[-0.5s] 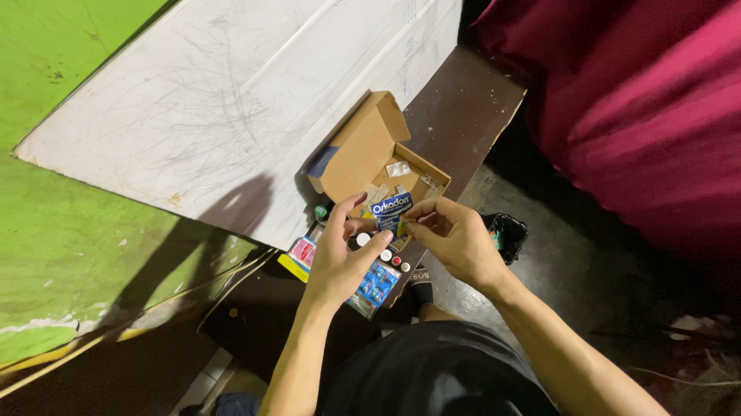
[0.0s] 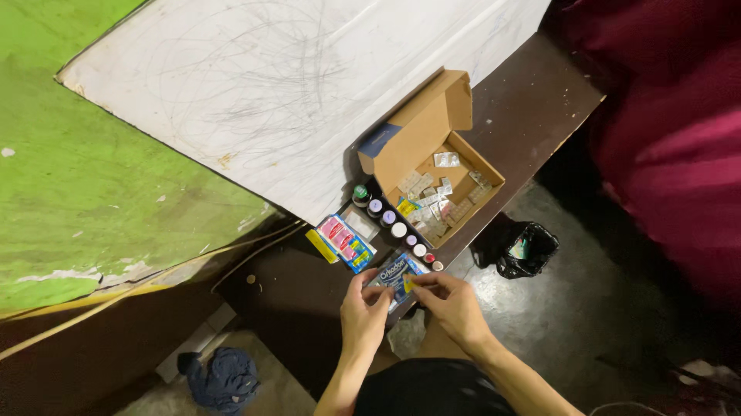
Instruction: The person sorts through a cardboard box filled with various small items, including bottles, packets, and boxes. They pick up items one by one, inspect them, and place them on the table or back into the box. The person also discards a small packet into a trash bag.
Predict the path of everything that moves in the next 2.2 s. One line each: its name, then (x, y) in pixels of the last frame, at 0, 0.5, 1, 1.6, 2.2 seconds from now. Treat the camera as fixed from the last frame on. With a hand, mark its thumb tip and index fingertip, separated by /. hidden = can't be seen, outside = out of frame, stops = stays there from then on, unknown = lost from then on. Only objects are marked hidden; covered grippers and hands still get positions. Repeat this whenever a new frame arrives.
left hand: (391, 289)/(376, 271) (399, 317)/(395, 280) (399, 321)/(401, 284) (407, 298)/(404, 262) (433, 252)/(421, 220)
right hand: (416, 291)/(411, 281) (420, 279)/(418, 272) (421, 286)/(417, 275) (439, 283)/(438, 273) (432, 217)/(432, 207)

